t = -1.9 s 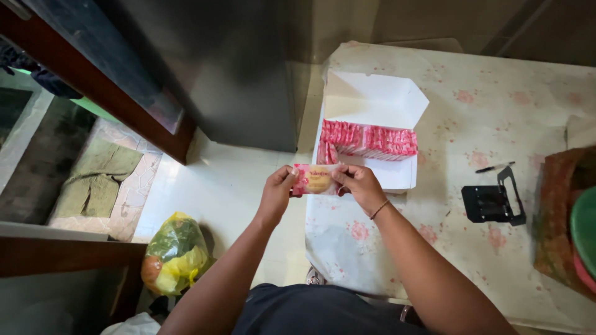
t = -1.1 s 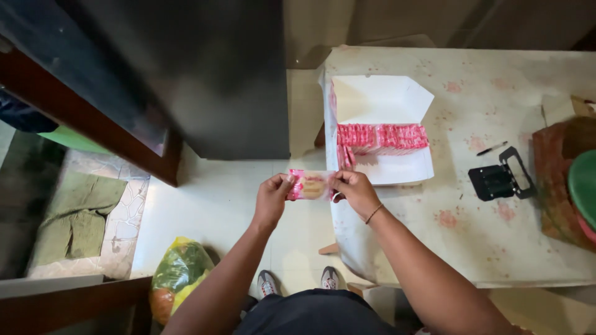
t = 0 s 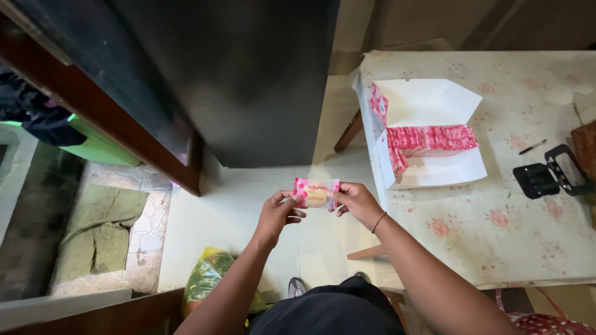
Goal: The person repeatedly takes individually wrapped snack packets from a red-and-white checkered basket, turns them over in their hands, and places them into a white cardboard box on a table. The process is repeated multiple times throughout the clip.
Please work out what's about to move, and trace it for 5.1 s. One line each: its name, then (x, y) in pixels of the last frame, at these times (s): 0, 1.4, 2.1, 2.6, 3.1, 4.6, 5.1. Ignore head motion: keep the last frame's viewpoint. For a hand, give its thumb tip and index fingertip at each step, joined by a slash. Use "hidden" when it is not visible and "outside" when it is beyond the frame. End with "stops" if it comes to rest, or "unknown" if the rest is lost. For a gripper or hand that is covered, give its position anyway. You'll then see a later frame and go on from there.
pink and clear snack packet: (317, 194) (253, 188) (258, 177) (261, 175) (265, 175) (365, 202) (380, 195)
left hand: (295, 197)/(299, 198) (235, 195)/(246, 202) (246, 196)/(251, 195) (246, 194)/(251, 192) (259, 189)/(263, 190) (346, 202)/(349, 210) (355, 194)/(356, 197)
right hand: (330, 193)/(326, 196) (264, 176)/(264, 180) (268, 165)/(269, 171) (276, 164)/(276, 169) (281, 186)/(277, 182) (388, 196)/(383, 199) (400, 188)/(395, 186)

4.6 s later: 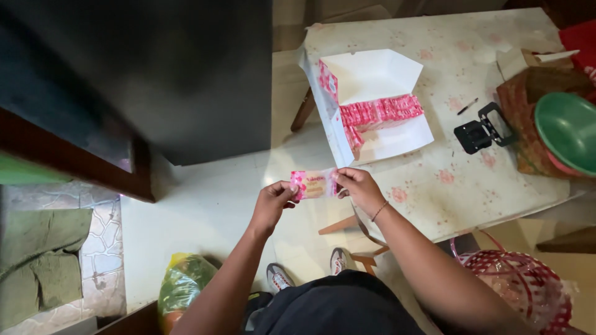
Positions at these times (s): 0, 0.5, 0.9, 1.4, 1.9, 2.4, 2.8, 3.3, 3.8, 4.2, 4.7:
pink and clear snack packet: (314, 184) (329, 175) (360, 139) (364, 132) (337, 132) (336, 134) (344, 130) (343, 139) (350, 137) (355, 129) (355, 129)
left hand: (295, 186)/(298, 193) (304, 177)/(306, 179) (343, 151)/(350, 151) (351, 138)/(349, 132) (330, 141)/(321, 131) (331, 138)/(323, 129) (332, 145)/(326, 134) (335, 152)/(326, 144) (336, 146)/(320, 141) (344, 146)/(336, 142) (360, 155)/(367, 142)
right hand: (336, 176)/(332, 180) (348, 167)/(343, 166) (366, 162)/(362, 159) (376, 134)/(376, 136) (341, 133)/(341, 128) (337, 143)/(338, 127) (340, 144)/(341, 122) (343, 153)/(344, 132) (346, 154)/(350, 137) (366, 147)/(365, 135) (368, 163)/(365, 133)

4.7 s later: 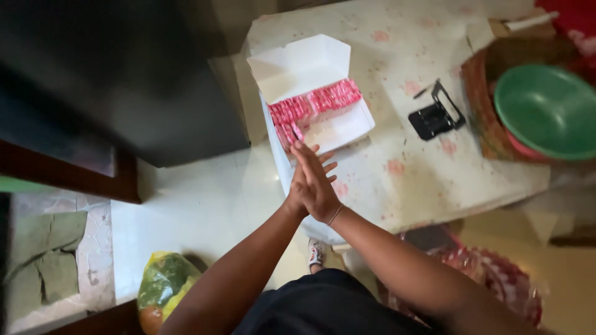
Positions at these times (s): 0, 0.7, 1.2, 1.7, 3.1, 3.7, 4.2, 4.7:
pink and clear snack packet: hidden hidden hidden hidden (409, 312) (456, 295) (414, 289) (326, 288)
left hand: (305, 165)/(316, 147) (348, 242)/(377, 241) (445, 313)/(457, 316) (424, 281)/(433, 267) (413, 282)/(411, 269) (442, 304)/(442, 283) (404, 282)/(398, 292) (306, 284)/(308, 293)
right hand: (297, 183)/(296, 148) (322, 318)/(352, 272) outside/(448, 333) outside (410, 317)/(408, 310) (460, 299)/(452, 291) (426, 297)/(416, 288) (342, 285)/(337, 282)

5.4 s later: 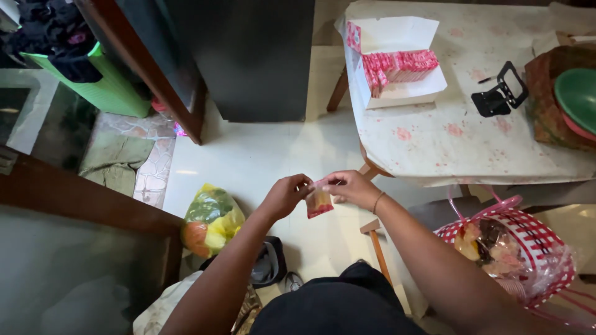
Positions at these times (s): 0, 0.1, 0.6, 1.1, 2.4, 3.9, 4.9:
pink and clear snack packet: (319, 199) (318, 197) (330, 154) (348, 142) (377, 131) (356, 134) (322, 122)
left hand: (313, 188)/(310, 188) (312, 184)/(309, 183) (316, 153)/(316, 157) (337, 139)/(338, 146) (364, 134)/(367, 140) (352, 125)/(353, 119) (308, 121)/(306, 129)
right hand: (327, 185)/(322, 181) (324, 185)/(322, 184) (342, 164)/(340, 160) (362, 142)/(360, 147) (392, 126)/(385, 130) (368, 124)/(366, 119) (337, 120)/(340, 122)

